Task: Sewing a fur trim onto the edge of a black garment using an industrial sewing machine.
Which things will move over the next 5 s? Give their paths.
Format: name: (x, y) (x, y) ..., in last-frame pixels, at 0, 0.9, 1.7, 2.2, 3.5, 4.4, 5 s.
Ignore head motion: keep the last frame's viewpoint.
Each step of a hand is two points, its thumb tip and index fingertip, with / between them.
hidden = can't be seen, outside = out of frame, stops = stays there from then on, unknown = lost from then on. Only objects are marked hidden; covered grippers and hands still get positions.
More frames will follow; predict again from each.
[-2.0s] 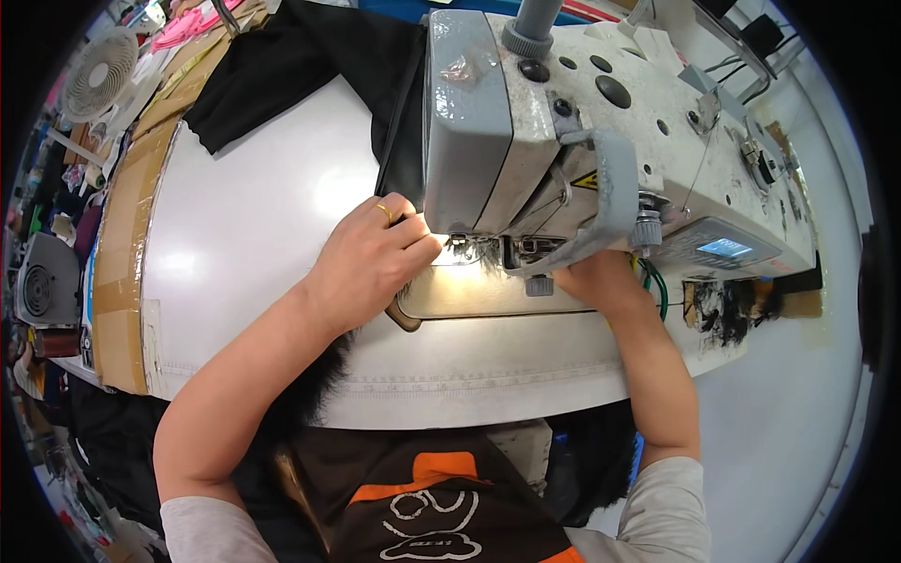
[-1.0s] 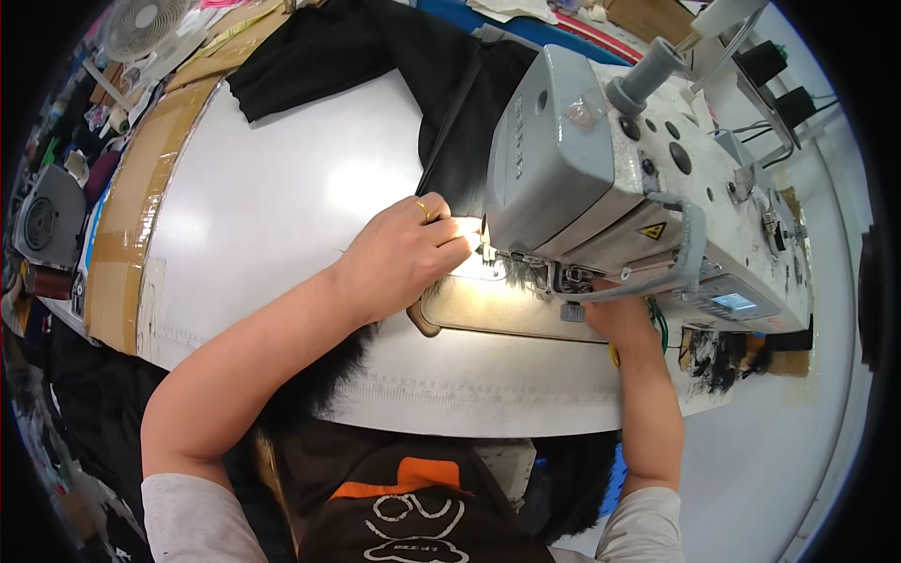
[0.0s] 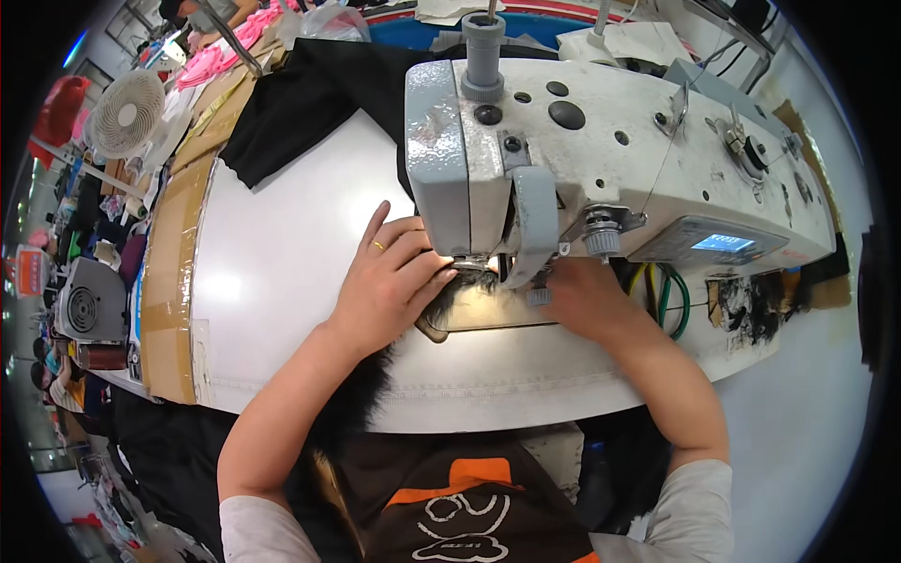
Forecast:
black garment: (359, 84) (345, 87) (333, 88) (328, 92) (334, 91) (352, 88) (359, 86)
black fur strip: (359, 387) (354, 373) (361, 368) (362, 369) (358, 394) stops
left hand: (440, 280)/(439, 269) (416, 278)/(430, 263) (415, 275)/(415, 264) (420, 271)/(423, 257) (435, 302)/(456, 277) (447, 285)/(457, 269) (443, 285)/(450, 277)
right hand: (537, 289)/(537, 283) (533, 290)/(529, 284) (526, 280)/(510, 267) (526, 278)/(524, 272) (538, 280)/(536, 246) (561, 264)/(563, 236) (575, 262)/(577, 231)

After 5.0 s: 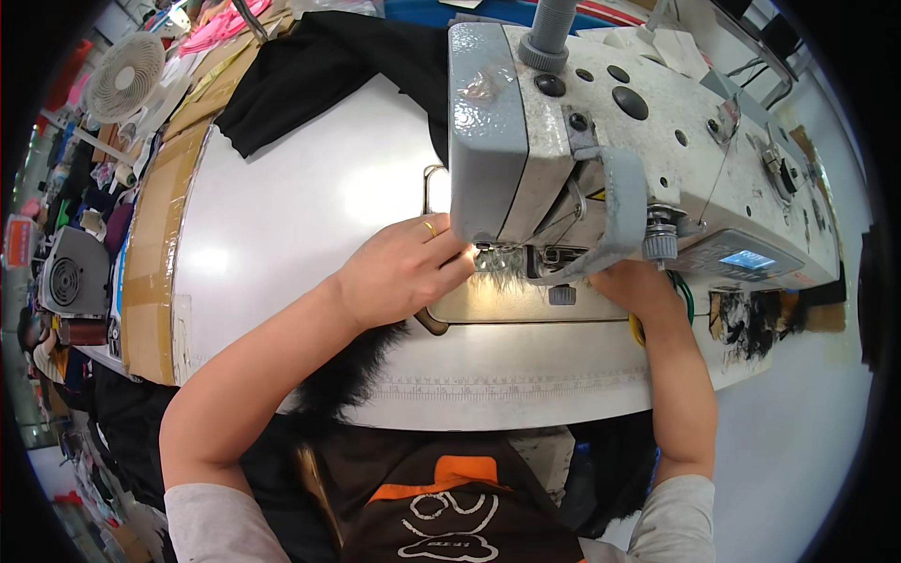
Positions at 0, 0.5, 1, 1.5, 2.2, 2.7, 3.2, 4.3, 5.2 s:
black garment: (373, 53) (371, 53) (376, 52) (383, 63) (385, 59) (370, 61) (390, 67) (375, 44) (375, 44)
black fur strip: (345, 377) (337, 382) (338, 378) (349, 407) (358, 395) (360, 389) (353, 388) (363, 373) (693, 423)
yellow and green scissors: (673, 298) (673, 298) (673, 298) (673, 298) (656, 306) (658, 396) (509, 382) (502, 356) (678, 315)
left hand: (445, 272)/(453, 263) (448, 272)/(460, 256) (455, 266)/(461, 252) (443, 301)/(464, 283) (441, 267)/(429, 246) (439, 255)/(428, 253) (423, 275)/(418, 267) (406, 260)/(401, 252) (689, 357)/(666, 322)
right hand: (581, 258)/(585, 227) (574, 252)/(584, 233) (576, 258)/(590, 237) (573, 293)/(555, 277) (664, 328)/(684, 296) (638, 419)/(657, 373) (500, 373)/(489, 381) (478, 365)/(479, 350) (672, 377)/(656, 373)

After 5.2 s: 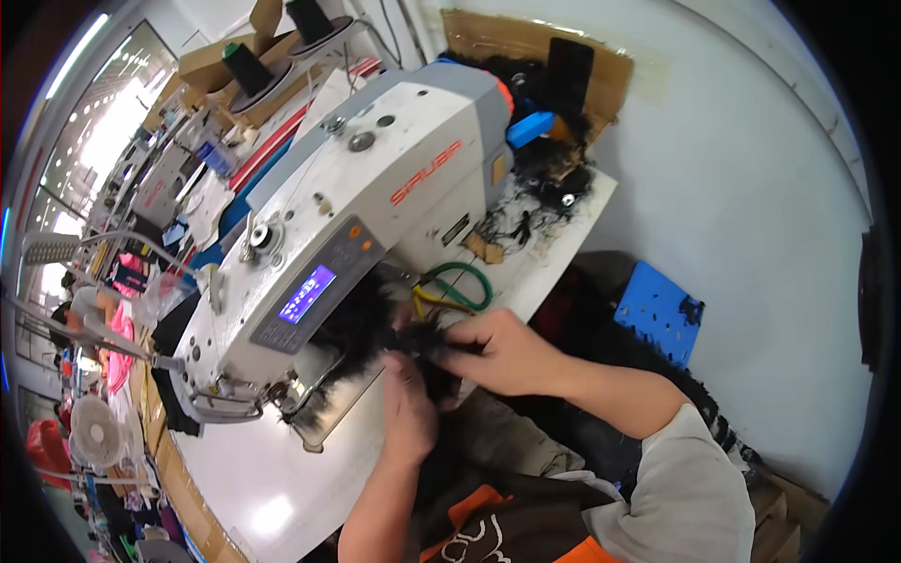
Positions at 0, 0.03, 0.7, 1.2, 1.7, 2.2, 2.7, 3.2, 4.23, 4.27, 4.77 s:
black garment: (180, 338) (180, 338) (180, 338) (180, 338) (180, 338) (205, 343) (210, 339) (205, 342) (189, 357) (188, 358) (177, 366)
black fur strip: (436, 380) (449, 370) (555, 213) (577, 190) (512, 217) stops
left hand: (399, 344)/(420, 316) (423, 334)/(441, 316) (553, 408)/(535, 374) (431, 497)/(431, 460) (272, 428)/(268, 416) (303, 417)/(300, 403) (307, 416)/(298, 402) (311, 421)/(302, 407) (307, 423)/(297, 408) (306, 422)/(298, 408) (315, 421)/(312, 405)
right hand: (440, 350)/(443, 353) (454, 332)/(456, 338) (481, 41)/(475, 51) (505, 51)/(507, 51) (439, 338)/(421, 336) (346, 401)/(337, 391) (320, 423)/(329, 407) (335, 405)/(319, 401) (333, 402)/(324, 393) (334, 402)/(324, 393) (352, 386)/(343, 383)

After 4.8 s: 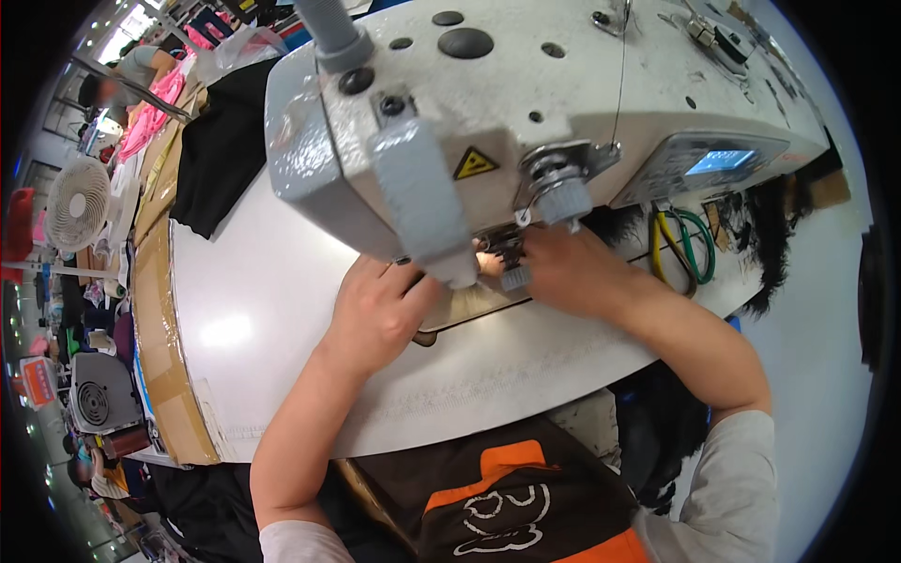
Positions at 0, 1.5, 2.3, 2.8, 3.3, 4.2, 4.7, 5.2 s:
black garment: (237, 127) (255, 119) (268, 110) (268, 109) (278, 96) (291, 101) (278, 99) (306, 92)
left hand: (424, 291)/(438, 270) (423, 292)/(440, 258) (419, 285)/(434, 263) (419, 282)/(430, 263) (415, 281)/(426, 265) (439, 291)/(442, 269) (428, 275)/(427, 261) (416, 234)/(404, 233)
right hand: (513, 273)/(504, 262) (515, 271)/(486, 259) (527, 262)/(525, 261) (529, 265)/(521, 263) (513, 255)/(496, 239) (515, 260)/(500, 254) (507, 264)/(484, 245) (540, 212)/(527, 193)

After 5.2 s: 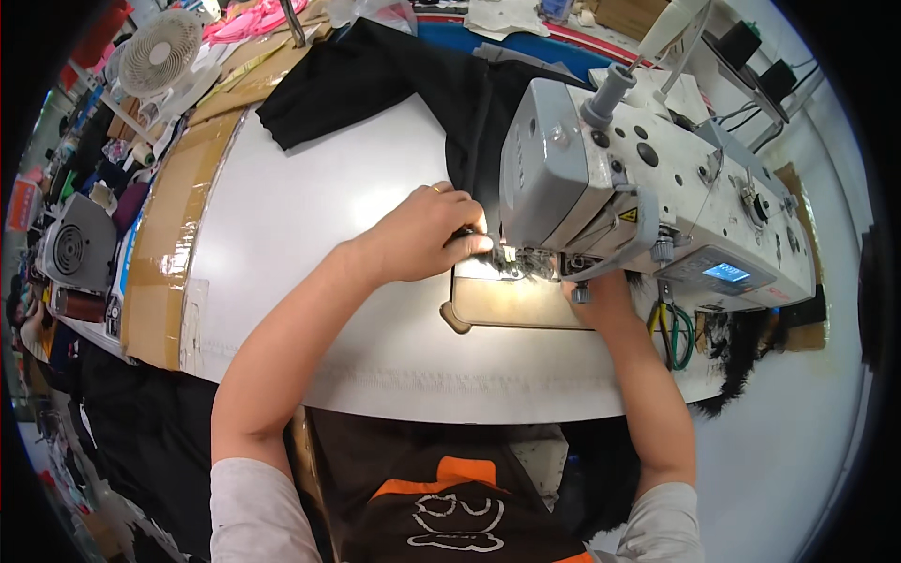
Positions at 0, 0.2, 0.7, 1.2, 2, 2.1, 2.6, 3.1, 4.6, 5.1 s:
black garment: (429, 82) (431, 81) (449, 100) (316, 173) (258, 250) (267, 241) (288, 255) (310, 229) (370, 212) (357, 231)
left hand: (481, 241)/(471, 236) (476, 248)/(474, 237) (396, 149)/(399, 136) (105, 267)/(99, 259) (265, 261)/(243, 226) (269, 252)/(248, 213) (257, 200)/(253, 196) (461, 223)/(467, 193) (432, 314)/(441, 256) (370, 415)/(372, 382)
right hand: (568, 270)/(564, 251) (568, 264)/(566, 252) (569, 261)/(578, 243) (581, 252)/(578, 233) (335, 398)/(299, 363) (354, 391)/(322, 361) (444, 367)/(441, 360) (385, 406)/(369, 403) (498, 371)/(509, 319) (527, 473)/(537, 456)

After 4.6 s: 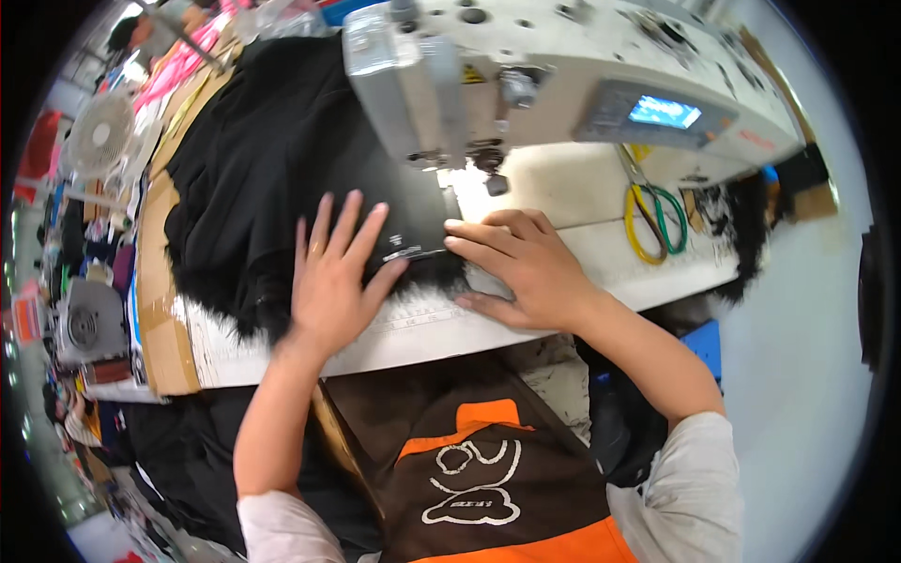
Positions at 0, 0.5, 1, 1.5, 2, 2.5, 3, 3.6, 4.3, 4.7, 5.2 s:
black garment: (303, 190) (298, 211) (298, 211) (298, 211) (298, 211) (298, 211) (298, 211) (298, 211) (298, 211) (309, 210) (313, 216)
black fur strip: hidden (681, 404) (650, 377) (671, 382) (616, 327) (409, 425) (475, 387) (524, 368) (540, 339) (533, 304) (541, 298)
left hand: (391, 263)/(381, 206) (354, 374)/(344, 342) (477, 408)/(487, 395) (505, 408)/(514, 390) (540, 426)/(539, 419) (148, 463)/(149, 454) (293, 406)/(295, 387) (489, 396)/(496, 366) (472, 284)/(473, 260) (448, 273)/(454, 241) (448, 269)/(449, 243)
right hand: (466, 299)/(460, 243) (545, 402)/(547, 380) (633, 386)/(642, 376) (672, 364)/(669, 377) (703, 274)/(668, 279) (773, 240)/(761, 229) (498, 419)/(478, 404) (517, 317)/(516, 322) (530, 288)/(523, 274) (496, 226)/(497, 210) (500, 227)/(500, 215)

